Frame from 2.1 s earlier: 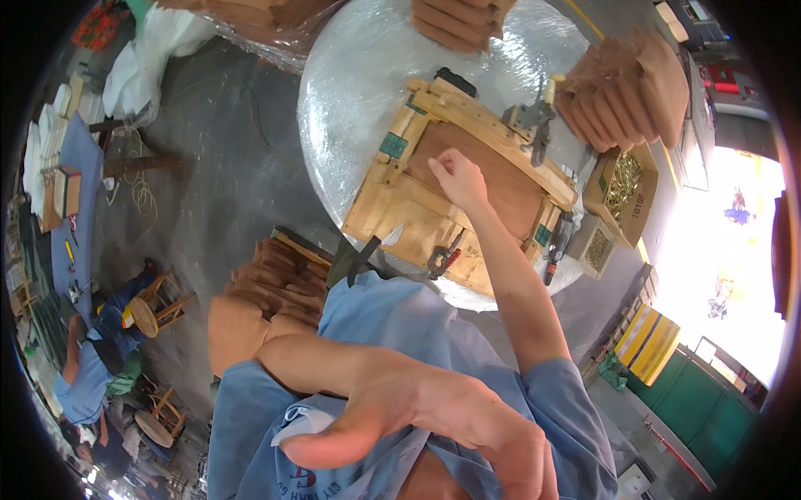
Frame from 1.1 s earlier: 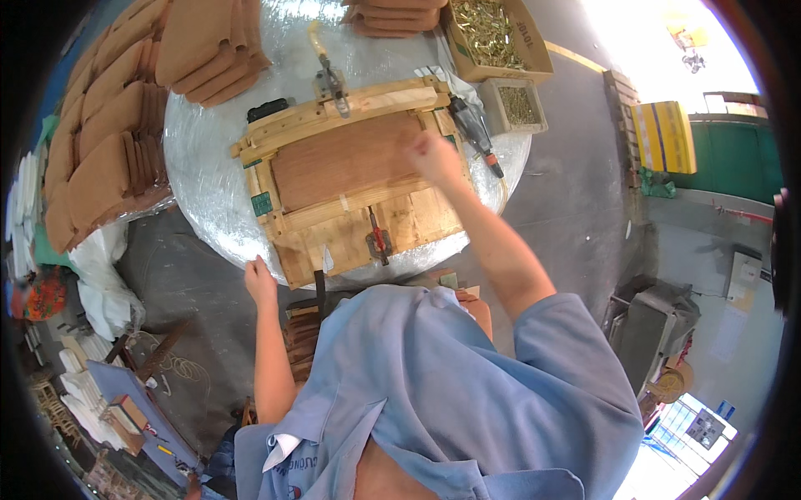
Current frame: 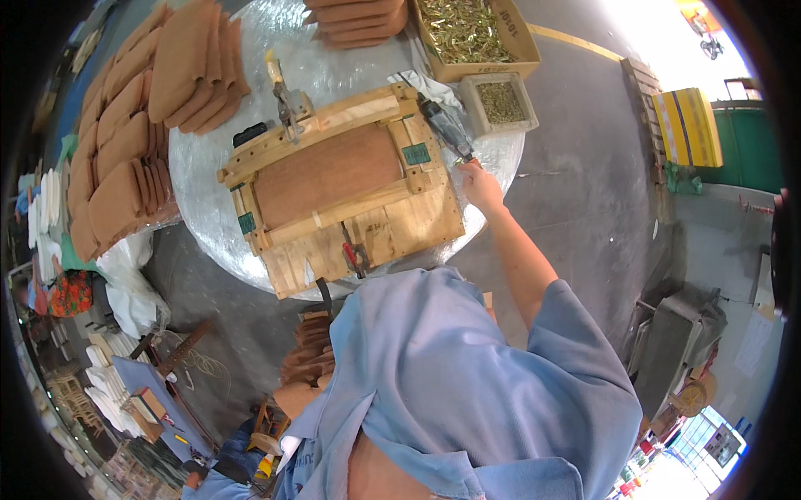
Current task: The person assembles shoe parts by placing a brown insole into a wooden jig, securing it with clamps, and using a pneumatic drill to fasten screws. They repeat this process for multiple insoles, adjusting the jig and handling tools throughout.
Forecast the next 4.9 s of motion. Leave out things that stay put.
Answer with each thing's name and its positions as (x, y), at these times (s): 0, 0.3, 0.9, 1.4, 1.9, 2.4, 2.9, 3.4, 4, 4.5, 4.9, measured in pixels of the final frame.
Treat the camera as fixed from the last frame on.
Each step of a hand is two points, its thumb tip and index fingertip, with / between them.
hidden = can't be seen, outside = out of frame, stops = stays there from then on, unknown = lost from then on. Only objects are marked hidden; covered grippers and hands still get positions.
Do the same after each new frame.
white face mask: (289, 449) (289, 449) (289, 449) (289, 449) (289, 449) (289, 449) (289, 449) (289, 449) (289, 449) (218, 263) (217, 226)
small brass bracket: hidden hidden hidden hidden hidden hidden hidden (382, 128) (402, 159) (410, 169) hidden
left hand: (344, 322)/(343, 330) (342, 319)/(344, 329) (353, 304)/(362, 314) (363, 302)/(373, 304) (364, 326)/(373, 328) (359, 322)/(367, 327) (345, 300)/(343, 302) (336, 299)/(337, 305) outside/(289, 484) (140, 348)/(141, 331) (124, 288)/(123, 266)
right hand: (465, 177)/(463, 170) (459, 169)/(459, 156) (449, 142)/(454, 142) (426, 148)/(428, 138) (424, 146)/(425, 138) (453, 151)/(457, 146) (450, 159)/(458, 156) (387, 134)/(394, 133) (403, 165)/(410, 158) (402, 174)/(418, 155) (185, 251)/(186, 241)

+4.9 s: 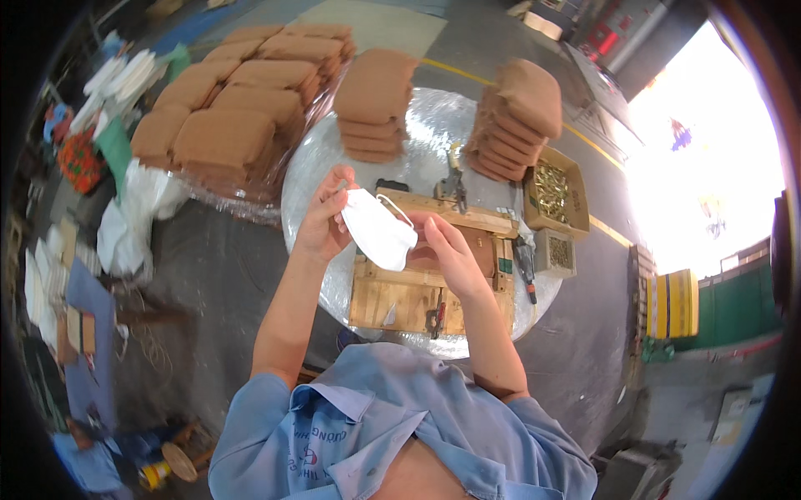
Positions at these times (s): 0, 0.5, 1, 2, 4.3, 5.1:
white face mask: (378, 229) (454, 205) (448, 202) (469, 244) hidden hidden
left hand: (343, 192)/(351, 178) (433, 174)/(438, 175) (463, 232)/(470, 211) (437, 214)/(438, 214) outside (585, 479)/(591, 459)
right hand: (428, 218)/(405, 215) (482, 198)/(478, 186) (500, 219)/(490, 216) (529, 243)/(508, 261) unknown

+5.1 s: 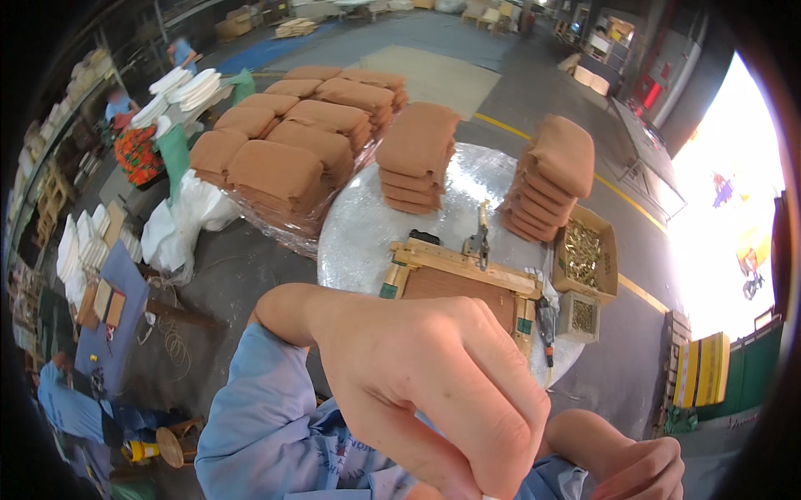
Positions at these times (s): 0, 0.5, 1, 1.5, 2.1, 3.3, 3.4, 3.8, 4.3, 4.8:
small brass bracket: hidden hidden (506, 299) (506, 299) (489, 297) (473, 302) (466, 301) (412, 269) stops
small brass bracket: hidden hidden (506, 340) (498, 342) (499, 341) (515, 304) stops
left hand: outside/(473, 497) (529, 353)/(535, 356) (411, 290)/(411, 294) (473, 310)/(469, 308) (490, 306)/(481, 299) (467, 311)/(462, 311) (456, 308)/(454, 306) (398, 279)/(404, 278) (400, 279)/(397, 273) (404, 284)/(404, 281)

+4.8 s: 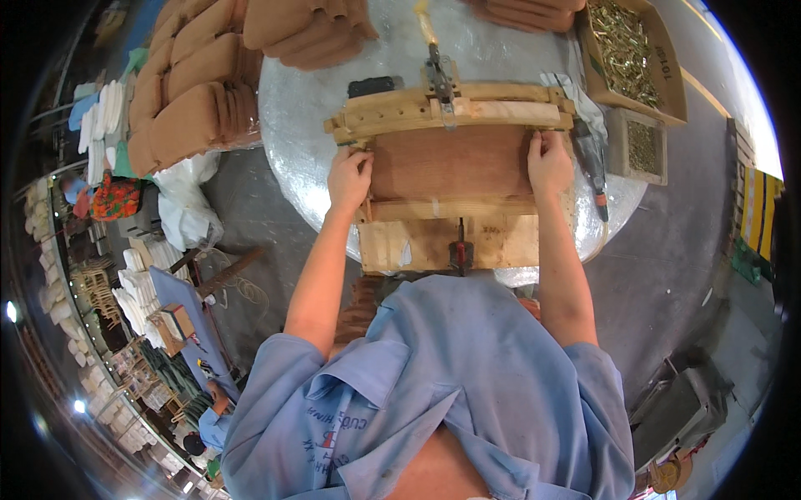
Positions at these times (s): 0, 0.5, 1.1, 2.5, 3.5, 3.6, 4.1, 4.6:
grey pneumatic screwdriver with orange collar: (591, 156) (591, 156) (591, 156) (591, 156) (595, 207) (596, 218) (582, 302) (602, 303)
left hand: (371, 160)/(370, 154) (368, 159)/(365, 156) (369, 159)/(356, 154) (371, 154)/(356, 153) (440, 245)/(430, 232) (458, 245)/(446, 229) (580, 287)/(578, 273) (580, 273)/(589, 278)
right hand: (539, 135)/(544, 141) (540, 136)/(545, 143) (539, 135)/(545, 142) (536, 136)/(543, 140) (582, 209)/(601, 195) (582, 225)/(600, 208) (572, 308)/(603, 297) (610, 300)/(619, 272)

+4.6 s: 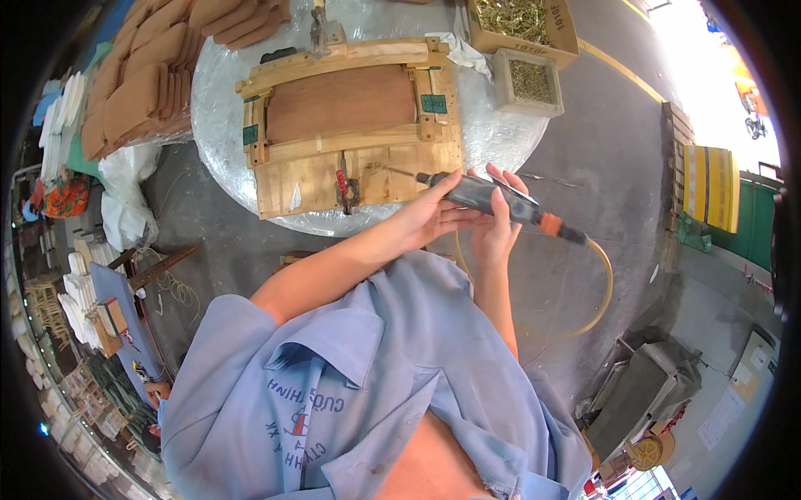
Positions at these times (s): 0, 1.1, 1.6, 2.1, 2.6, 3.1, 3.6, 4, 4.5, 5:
grey pneumatic screwdriver with orange collar: (491, 200) (416, 135) (405, 138) (425, 145) (414, 134) (480, 181) (484, 177) (431, 151) (461, 157) (482, 169)
left hand: (457, 173)/(476, 187) (355, 217)/(363, 220) (352, 218)/(361, 221) (367, 189)/(377, 191) (364, 210)/(371, 213) (368, 152)/(399, 168) (313, 161)/(324, 188) (321, 203)/(327, 220) (343, 177)/(359, 187) (344, 163)/(354, 169)
right hand: (497, 193)/(506, 171) (388, 134)/(402, 119) (381, 136)/(398, 120) (396, 140)/(412, 125) (389, 128)/(408, 118) (469, 165)/(500, 148) (457, 162)/(484, 148) (408, 143)/(424, 130) (441, 142)/(466, 128) (464, 152)/(489, 139)

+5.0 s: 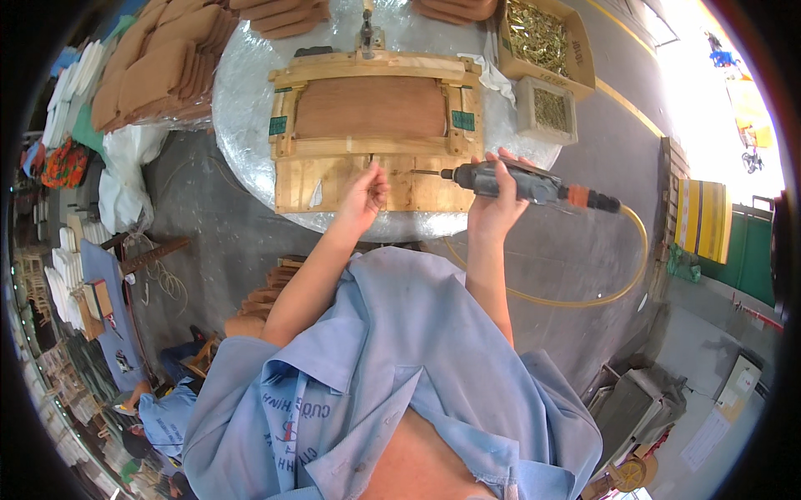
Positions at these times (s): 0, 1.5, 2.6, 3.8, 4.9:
grey pneumatic screwdriver with orange collar: (516, 182) (529, 178) (559, 90) (503, 69) (495, 66)
small screw: (374, 162) (408, 175) (475, 66) (441, 62) (437, 60)
left hand: (372, 166)/(381, 174) (402, 176)/(406, 180) (426, 89)/(426, 86) (439, 116)/(444, 105) (440, 119)/(444, 109)
right hand: (498, 166)/(520, 157) (530, 160)/(539, 155) (545, 77)/(573, 74) (474, 61)/(505, 52) (470, 59)/(504, 50)

